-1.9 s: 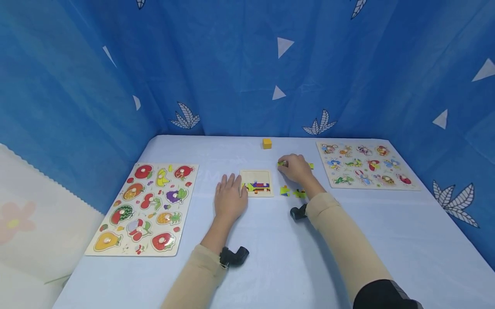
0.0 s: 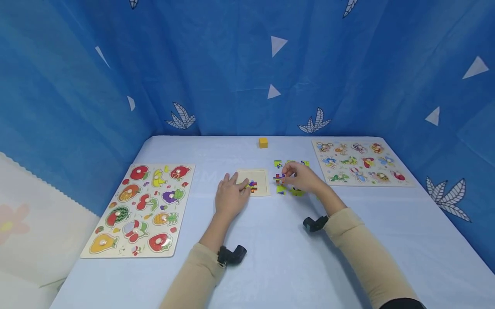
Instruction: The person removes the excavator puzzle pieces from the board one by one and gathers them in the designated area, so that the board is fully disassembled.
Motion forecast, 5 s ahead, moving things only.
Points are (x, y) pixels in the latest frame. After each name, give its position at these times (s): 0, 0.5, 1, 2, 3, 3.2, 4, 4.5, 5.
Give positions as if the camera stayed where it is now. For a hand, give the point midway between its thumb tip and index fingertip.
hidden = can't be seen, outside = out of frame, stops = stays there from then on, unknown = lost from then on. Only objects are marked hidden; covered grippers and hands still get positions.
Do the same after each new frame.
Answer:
purple and red striped puzzle piece: (279, 179) (307, 178) (311, 178) hidden (312, 179) stops
purple, red and green puzzle piece: (253, 186) (253, 186) (253, 186) (253, 186) (252, 186) (252, 185) (270, 176) (293, 174) (297, 175)
right hand: (283, 178) (311, 175) (316, 177) (284, 176) (251, 187) (250, 187) (267, 176) (291, 173) (295, 174)

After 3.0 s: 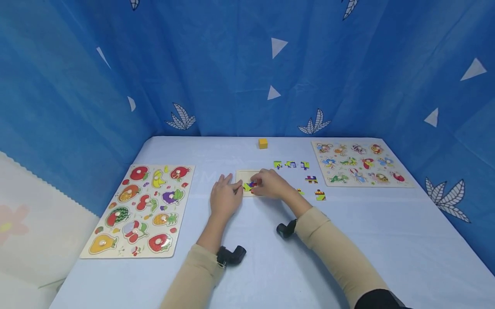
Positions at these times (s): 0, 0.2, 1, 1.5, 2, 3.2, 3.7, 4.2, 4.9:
purple, red and green puzzle piece: (252, 186) (252, 185) (270, 176) (293, 175) (296, 176) hidden (296, 178) stops
orange and lime puzzle piece: (245, 187) (245, 187) (245, 187) (245, 187) (245, 187) (245, 187) (245, 187) (244, 186) (254, 180)
right hand: (251, 187) (250, 188) (267, 177) (291, 174) (295, 175) (265, 176) (249, 182) (244, 188) (254, 181)

